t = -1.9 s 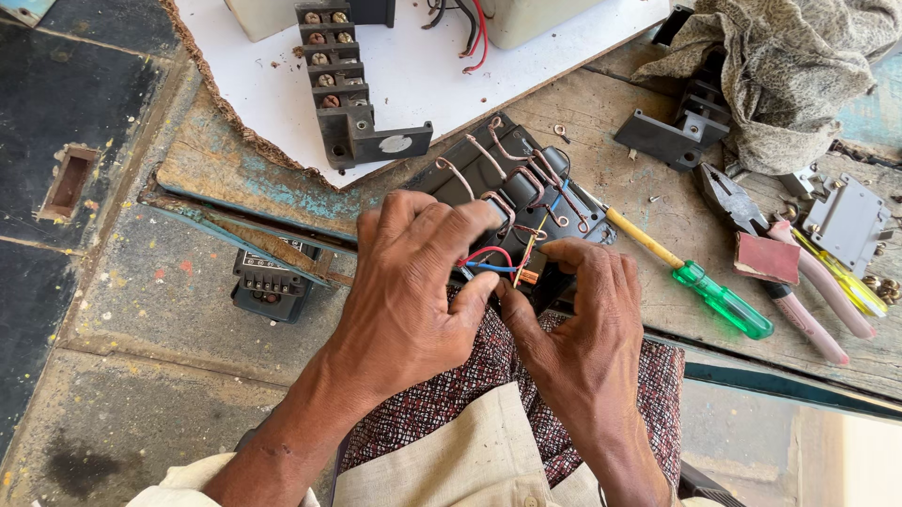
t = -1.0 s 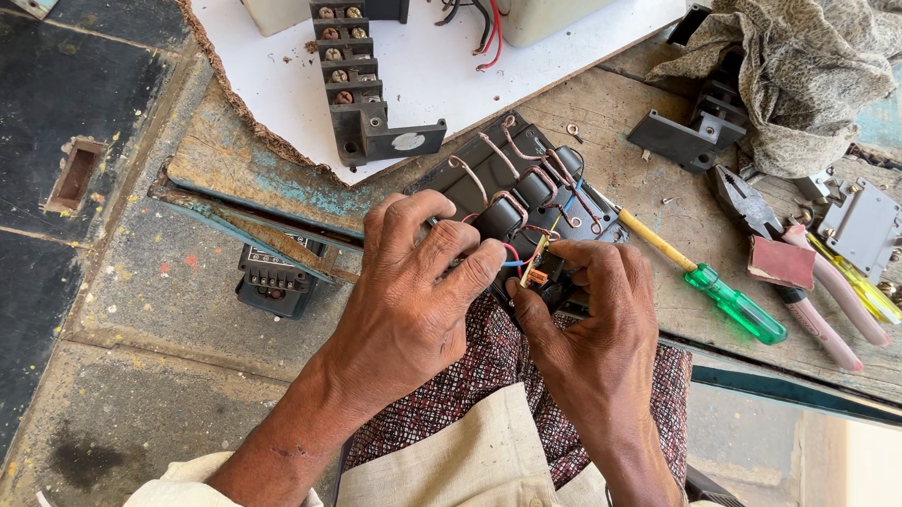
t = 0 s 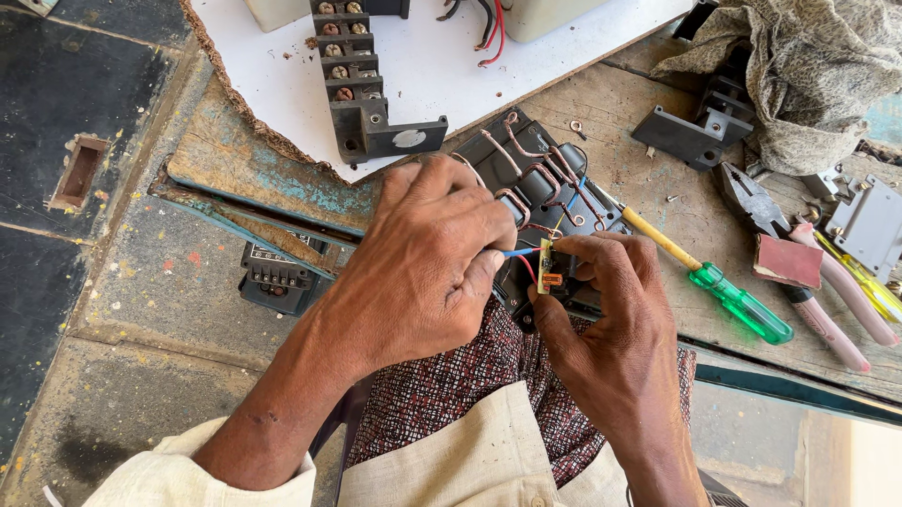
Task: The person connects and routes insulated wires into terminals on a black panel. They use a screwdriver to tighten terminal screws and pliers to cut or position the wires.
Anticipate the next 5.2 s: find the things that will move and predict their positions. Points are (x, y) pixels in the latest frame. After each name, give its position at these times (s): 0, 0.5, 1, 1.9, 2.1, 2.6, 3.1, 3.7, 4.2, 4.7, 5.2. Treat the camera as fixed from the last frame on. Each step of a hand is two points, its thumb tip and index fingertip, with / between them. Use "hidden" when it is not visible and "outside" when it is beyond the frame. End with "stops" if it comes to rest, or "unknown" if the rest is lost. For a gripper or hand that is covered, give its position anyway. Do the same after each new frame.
left hand: (489, 259)/(504, 251) (477, 263)/(481, 262) (484, 251)/(488, 246) (508, 262)/(507, 242) (497, 249)/(494, 235) (498, 236)/(487, 234) (481, 267)/(465, 249) (518, 273)/(501, 259) (495, 280)/(502, 268) (501, 274)/(499, 274) (506, 271)/(504, 260)
right hand: (542, 299)/(564, 248) (543, 299)/(561, 248) (553, 299)/(564, 250) (508, 296)/(548, 253) (502, 294)/(547, 248) (507, 283)/(545, 246) (509, 285)/(542, 250) (519, 292)/(547, 250) (520, 294)/(548, 256) (552, 240)/(561, 230) (556, 242)/(565, 237)

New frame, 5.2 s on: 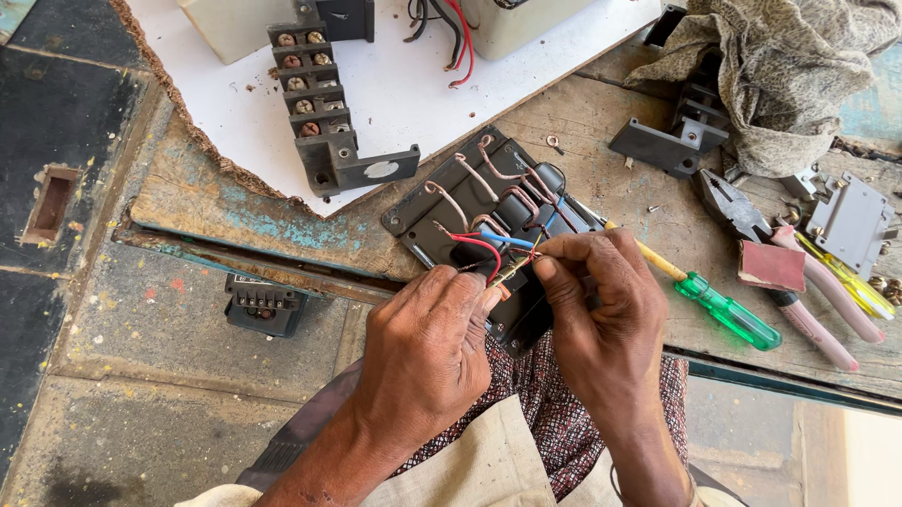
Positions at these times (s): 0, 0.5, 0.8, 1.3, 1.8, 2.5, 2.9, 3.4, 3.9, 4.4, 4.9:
green-handled screwdriver: (682, 279) (682, 279) (682, 279) (682, 279) (682, 279) (682, 279) (682, 279) (682, 279) (682, 279) (667, 253) (658, 243)
left hand: (488, 297)/(485, 286) (485, 296)/(484, 295) (493, 299)/(485, 297) (496, 296)/(488, 289) (503, 293)/(491, 291) (498, 298)/(489, 293) (500, 301)/(488, 299) (499, 310)/(489, 296) (498, 314)/(486, 307) (525, 342)/(456, 229) (530, 393)/(485, 311)
right hand: (539, 262)/(548, 256) (550, 275)/(552, 249) (537, 261)/(544, 264) (543, 259)/(539, 263) (542, 255)/(544, 267) (533, 260)/(538, 271) (540, 265)/(544, 277) (564, 191)/(562, 170) (562, 201)/(564, 171) (660, 259)/(667, 246) (652, 247)/(660, 235)

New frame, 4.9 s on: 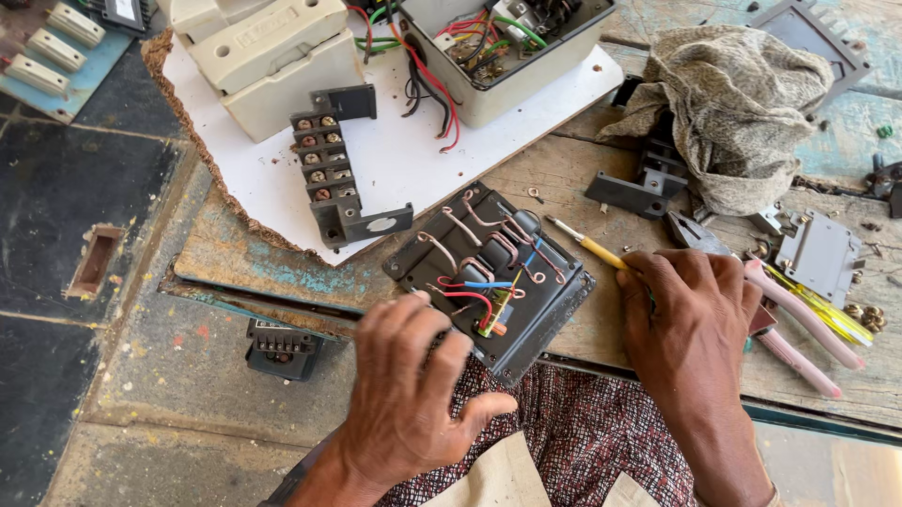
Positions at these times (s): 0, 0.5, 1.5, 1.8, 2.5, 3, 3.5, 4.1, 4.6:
black panel with coils and wires: (490, 279) (472, 268) (498, 269) (494, 272) (494, 286) (499, 292) (501, 295) (495, 291) (511, 287)
green-handled screwdriver: (629, 270) (643, 284) (643, 284) (643, 284) (643, 284) (655, 300) (653, 302) (626, 296) (619, 300)
left hand: (518, 407)/(471, 332) (485, 371)/(480, 343) (467, 348)/(451, 312) (466, 341)/(452, 305) (477, 345)/(463, 310) (477, 351)/(465, 317) (477, 361)/(468, 320) (486, 374)/(468, 335) (499, 364)/(471, 324)
right hand: (624, 274)/(632, 263) (552, 307)/(572, 281) (532, 347)/(542, 308) (527, 348)/(537, 311) (614, 349)/(649, 306) (654, 315)/(669, 287) (649, 310)/(657, 301) (622, 303)/(629, 293) (594, 299)/(608, 283)

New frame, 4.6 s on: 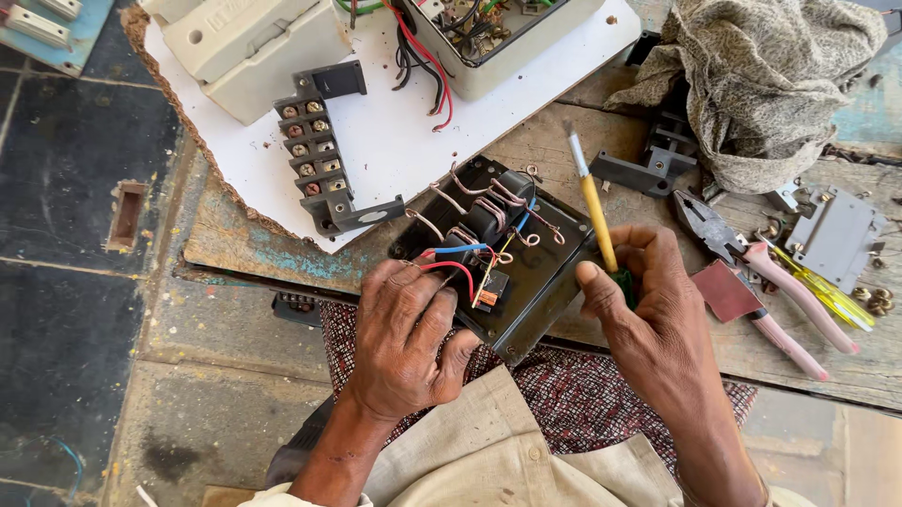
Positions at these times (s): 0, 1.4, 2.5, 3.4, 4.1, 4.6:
green-handled screwdriver: (612, 268) (617, 263) (606, 287) (609, 275) stops
left hand: (480, 331)/(456, 290) (475, 290)/(468, 238) (504, 338)/(500, 296) (505, 338)/(500, 304) stops
right hand: (584, 267)/(603, 247) (565, 279)/(578, 247) (576, 294)/(579, 287) (527, 297)/(528, 285) (516, 296)/(522, 300) (509, 294)/(522, 306)

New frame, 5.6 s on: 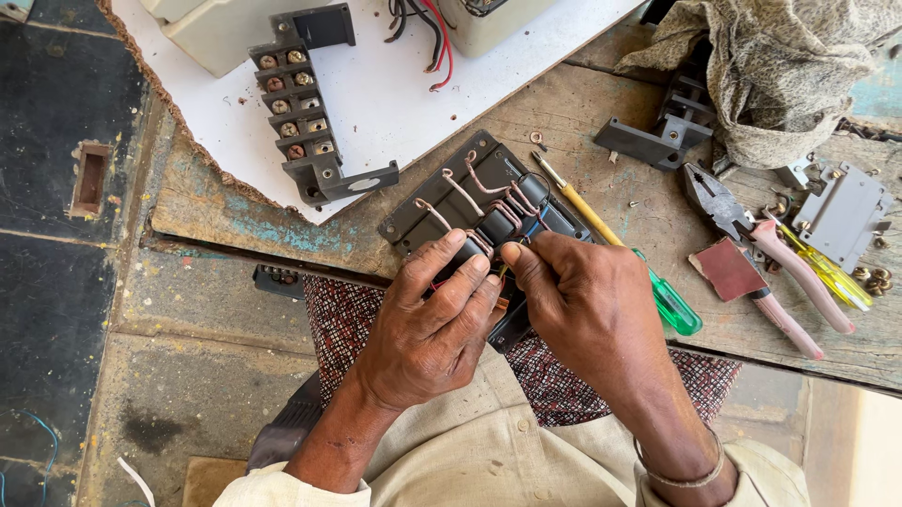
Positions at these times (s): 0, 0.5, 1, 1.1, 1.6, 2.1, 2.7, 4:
black panel with coils and wires: (490, 237) (493, 237) (492, 237) (491, 236) (492, 234) (492, 234) (494, 233) (509, 227)
pink-handled pliers: (754, 245) (754, 245) (754, 245) (754, 245) (754, 245) (754, 245) (754, 245) (753, 226)
left hand: (496, 311)/(501, 286) (497, 312)/(497, 283) (493, 309)/(499, 278) (492, 310)/(501, 277) (493, 306)/(498, 278) (491, 306)/(500, 277) (496, 303)/(501, 277) (540, 365)/(520, 245)
right hand: (508, 248)/(540, 290) (515, 253)/(540, 292) (521, 249)/(532, 288) (521, 247)/(531, 290) (519, 251)/(538, 299) (547, 242)/(542, 288) (525, 249)/(537, 286) (750, 294)/(795, 214)

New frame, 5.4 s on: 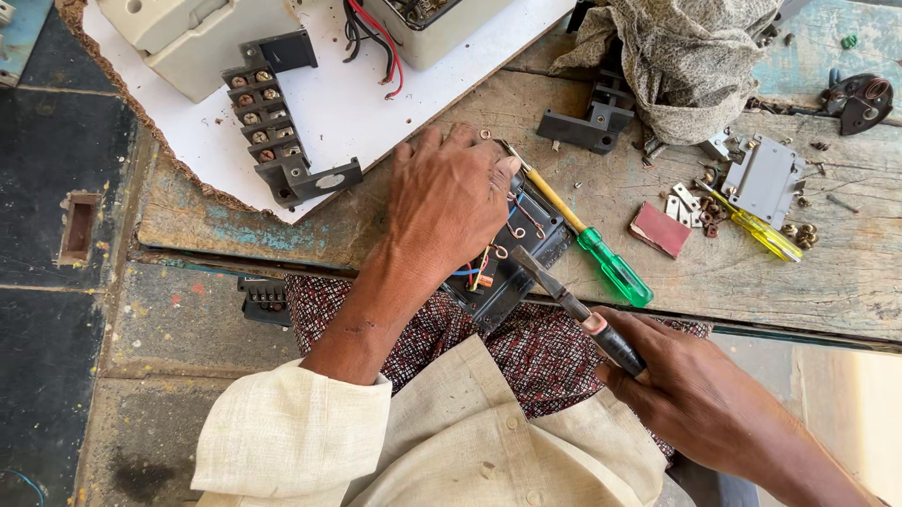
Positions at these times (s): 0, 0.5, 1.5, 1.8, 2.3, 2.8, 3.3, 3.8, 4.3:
pink-handled pliers: (586, 318) (580, 312) (583, 305) (589, 302) (594, 295) (682, 269) (672, 222) (672, 225) (641, 235)
left hand: (509, 176)/(490, 165) (518, 164)/(496, 172) (527, 157)/(488, 180) (526, 165)/(483, 190) (526, 164)/(489, 184) (524, 161)/(500, 152) (509, 311)/(479, 256) (481, 302)/(486, 261) (464, 307)/(472, 250)
right hand: (595, 369)/(590, 314) (593, 364)/(591, 312) (606, 360)/(596, 306) (618, 358)/(603, 306) (615, 350)/(607, 314) (696, 335)/(706, 313) (668, 275)/(705, 211) (672, 278)/(705, 209) (512, 322)/(507, 272)

